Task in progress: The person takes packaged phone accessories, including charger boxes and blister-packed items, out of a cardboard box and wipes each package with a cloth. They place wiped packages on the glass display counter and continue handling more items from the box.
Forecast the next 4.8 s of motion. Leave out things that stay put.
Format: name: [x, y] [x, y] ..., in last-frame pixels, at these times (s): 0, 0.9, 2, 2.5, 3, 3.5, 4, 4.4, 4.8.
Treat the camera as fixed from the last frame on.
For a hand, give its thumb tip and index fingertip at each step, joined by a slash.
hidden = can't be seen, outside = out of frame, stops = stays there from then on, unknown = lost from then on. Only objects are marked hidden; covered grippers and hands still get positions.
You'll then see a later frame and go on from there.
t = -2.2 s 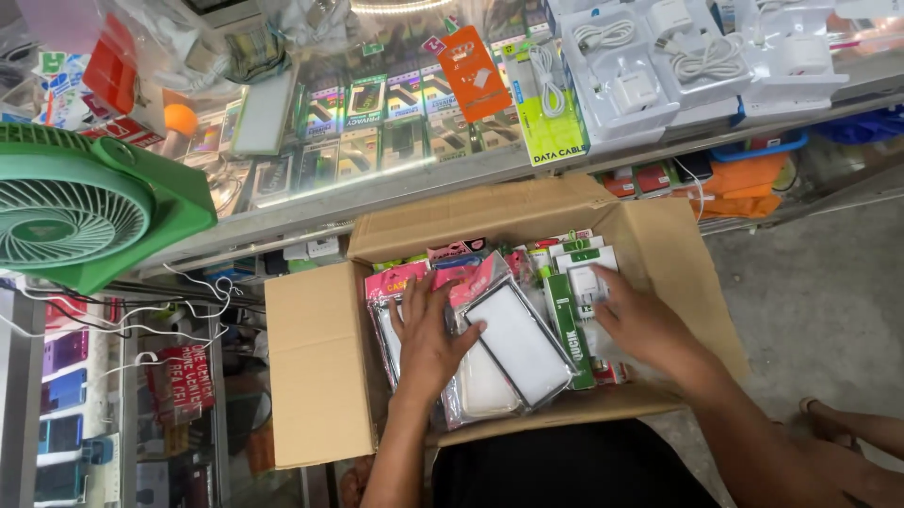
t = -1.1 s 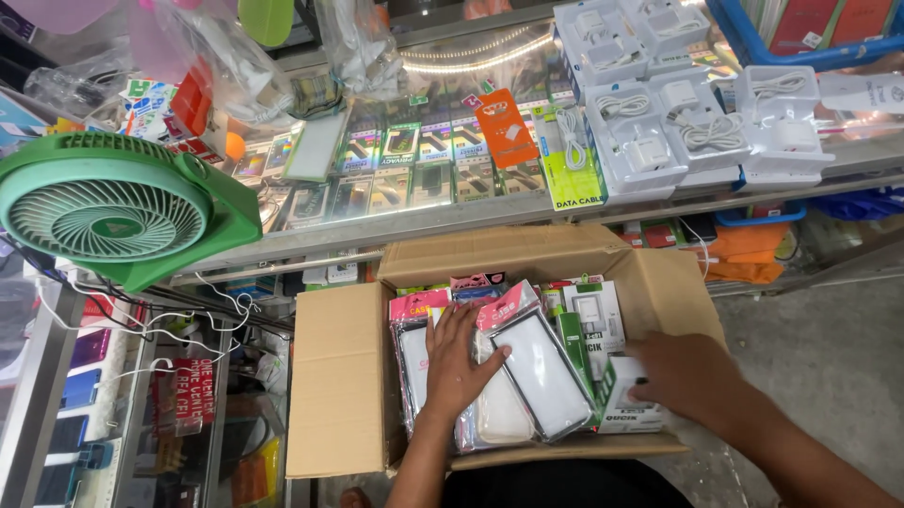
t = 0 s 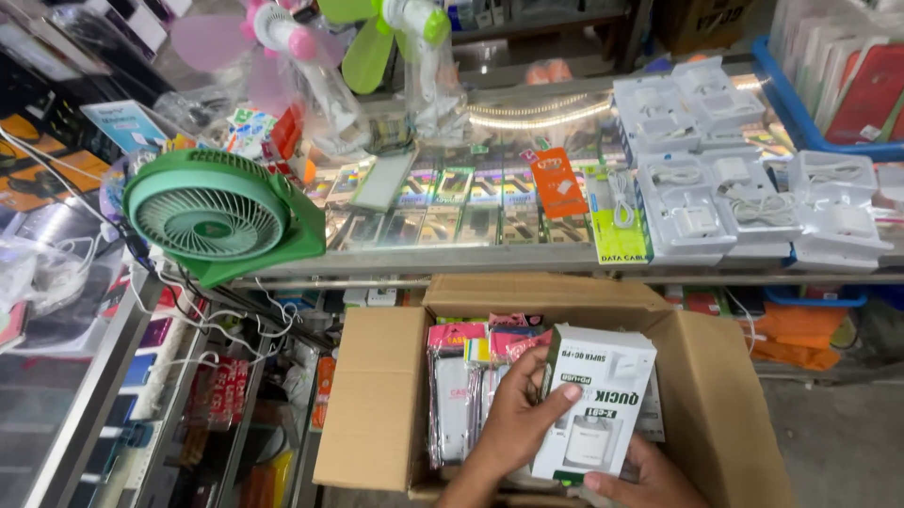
white and green charger box: [595, 406] [594, 462] [593, 433] [590, 448] [568, 463] [568, 473] [579, 417] [547, 369] [545, 385]
grey and pink cloth: [600, 494] [674, 457] [652, 425] [664, 430] [664, 444] [656, 441] [651, 406] [663, 460] [616, 467]
left hand: [573, 386]/[569, 345] [593, 491]/[589, 434] [596, 437]/[581, 396] [592, 456]/[581, 409] [559, 491]/[597, 426] [562, 476]/[599, 437] [544, 388]/[594, 391] [507, 337]/[559, 332] [516, 349]/[539, 345]
right hand: [593, 476]/[585, 426] [634, 482]/[630, 429] [613, 434]/[632, 399] [619, 447]/[624, 405] [628, 473]/[623, 427] [624, 474]/[616, 425] [612, 420]/[609, 369] [616, 467]/[630, 418] [595, 462]/[607, 447]

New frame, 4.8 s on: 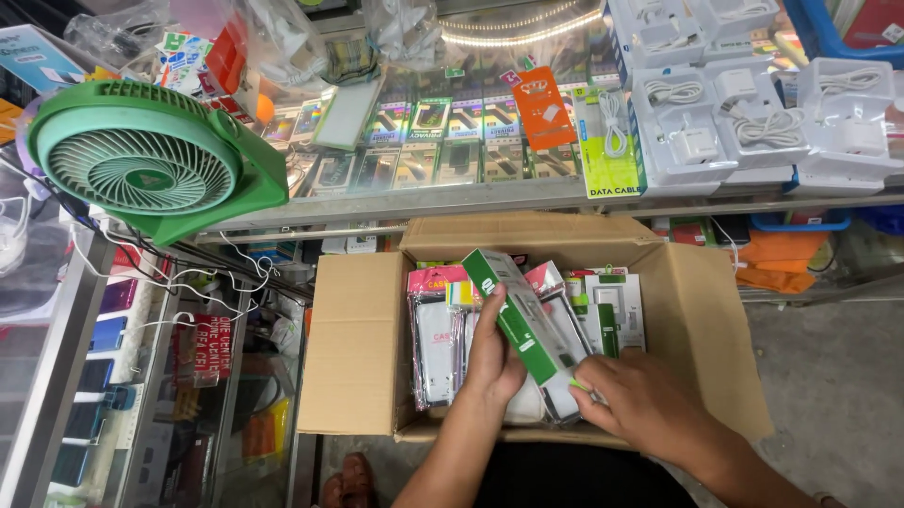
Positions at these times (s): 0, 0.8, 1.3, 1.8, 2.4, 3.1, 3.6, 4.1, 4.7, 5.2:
white and green charger box: [525, 325] [605, 352] [590, 355] [588, 392] [583, 286] [563, 309] [569, 339] [592, 395] [585, 389] [540, 453]
grey and pink cloth: [596, 399] [688, 391] [650, 350] [648, 423] [638, 284] [635, 307] [706, 358] [666, 367] [657, 417] [645, 426]
left hand: [495, 290]/[519, 283] [525, 338]/[511, 287] [562, 326]/[575, 320] [570, 368]/[585, 332] [596, 326]/[573, 284] [569, 335]/[560, 307] [586, 336]/[546, 285] [596, 373]/[556, 313] [558, 362]/[539, 332] [543, 431]/[564, 372]
right hand: [576, 395]/[587, 380] [660, 333]/[663, 336] [617, 343]/[618, 331] [631, 352]/[627, 357] [609, 347]/[635, 304] [602, 324]/[609, 300] [744, 312]/[743, 309] [637, 382]/[631, 343] [647, 404]/[656, 374] [624, 443]/[639, 414]

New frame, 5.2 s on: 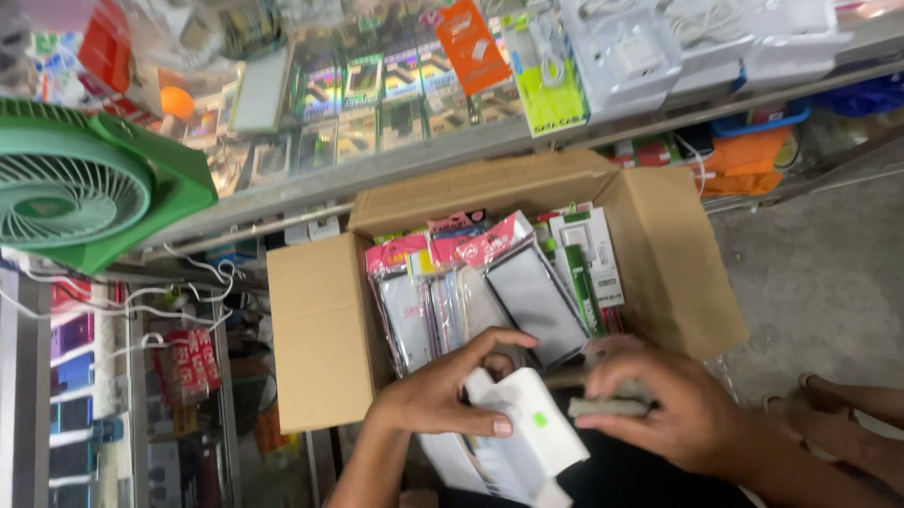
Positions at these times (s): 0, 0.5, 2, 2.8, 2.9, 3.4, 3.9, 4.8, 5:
white and green charger box: [508, 444] [507, 382] [545, 369] [532, 331] [530, 330] [492, 321] [506, 334] [423, 284] [415, 277]
grey and pink cloth: [610, 395] [591, 358] [607, 346] [611, 344] [610, 336] [587, 345] [567, 370] [562, 369] [562, 377]
left hand: [507, 422]/[523, 353] [518, 336]/[519, 336] [517, 337]/[513, 335] [521, 339]/[520, 289] [501, 361]/[505, 304] [488, 348]/[461, 246] [574, 379]/[510, 232] [392, 344]/[404, 274] [344, 299]/[387, 229]
right hand: [592, 416]/[603, 384] [579, 382]/[574, 364] [580, 376]/[571, 363] [573, 296]/[567, 285] [577, 299]/[570, 290] [568, 300]/[567, 306] [582, 294]/[537, 288] [557, 296]/[532, 294] [557, 312]/[535, 302]

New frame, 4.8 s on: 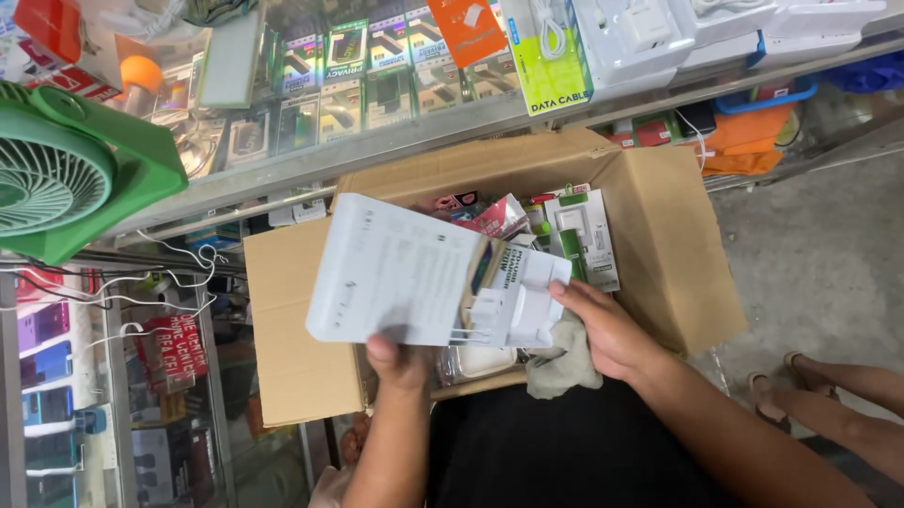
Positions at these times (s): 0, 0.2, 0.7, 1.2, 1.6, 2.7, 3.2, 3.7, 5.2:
white and green charger box: [412, 275] [403, 271] [390, 262] [375, 267] [403, 261] outside outside outside hidden
white plastic tray with charger and cable: [537, 299] [530, 309] [526, 304] [558, 283] [608, 263] [628, 308] [646, 292] [670, 271] [520, 294]
grey and pink cloth: [562, 364] [561, 373] [564, 375] [584, 373] [629, 359] hidden hidden hidden [501, 293]
left hand: [378, 345]/[391, 264] [321, 299]/[371, 216] [360, 275]/[386, 236] [330, 278]/[358, 239] [358, 261]/[390, 234] outside outside outside [491, 309]/[517, 293]
right hand: [558, 287]/[531, 283] [557, 304]/[534, 292] [569, 314]/[547, 299] [619, 313]/[598, 288] [665, 298]/[642, 275] [678, 346]/[674, 330] unknown

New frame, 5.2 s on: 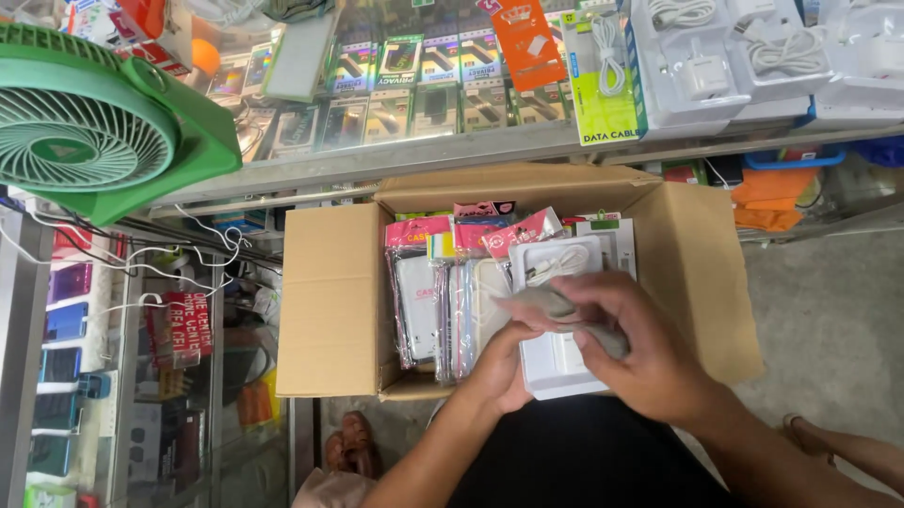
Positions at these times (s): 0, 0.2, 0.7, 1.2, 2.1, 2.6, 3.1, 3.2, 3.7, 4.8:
white plastic tray with charger and cable: [562, 317] [555, 310] [552, 319] [559, 316] [548, 318] [560, 315] [536, 305] [539, 304] [532, 286] [530, 275]
grey and pink cloth: [565, 313] [579, 302] [604, 333] [584, 340] [568, 336] [597, 347] [592, 368] [596, 367] [582, 380] [633, 321]
left hand: [534, 328]/[557, 317] [530, 320]/[560, 306] [544, 331]/[539, 286] [561, 352]/[550, 300] [548, 353]/[531, 297] [546, 310]/[549, 278] [524, 297]/[527, 271] [526, 299]/[529, 270] [513, 285]/[516, 257] [495, 275]/[528, 260]
right hand: [593, 333]/[589, 299] [617, 333]/[626, 298] [600, 337]/[585, 315] [558, 335]/[603, 242] [552, 334]/[574, 266] [584, 319]/[574, 285] [575, 348]/[564, 291] [578, 351]/[564, 291] [567, 368]/[572, 294] [566, 356]/[561, 327]

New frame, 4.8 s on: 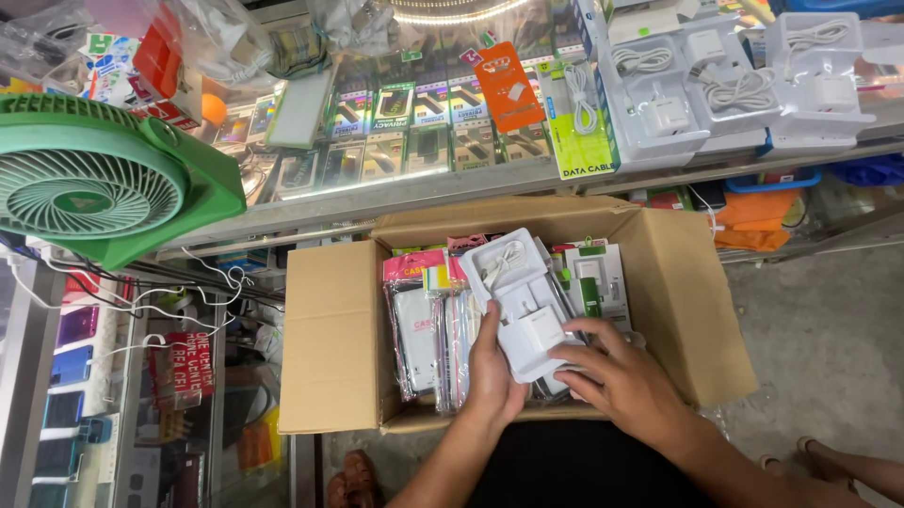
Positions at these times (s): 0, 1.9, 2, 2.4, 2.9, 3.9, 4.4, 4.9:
white plastic tray with charger and cable: [523, 305] outside outside outside stops
grey and pink cloth: [621, 346] hidden hidden [726, 45] [684, 327] [652, 367] [621, 327] [612, 380]
white and green charger box: [590, 296] [590, 296] [590, 296] [590, 296] [600, 334] [567, 352] [540, 347] [532, 346]
black-rimmed phone case in pink-topped bag: [554, 289] [554, 289] [554, 289] [554, 289] [535, 328] [572, 285] stops
right hand: [561, 381]/[554, 354] outside outside [704, 17]/outside [595, 302]/[599, 287] [615, 351]/[620, 303] [598, 393]/[602, 376] [583, 372]/[579, 329]

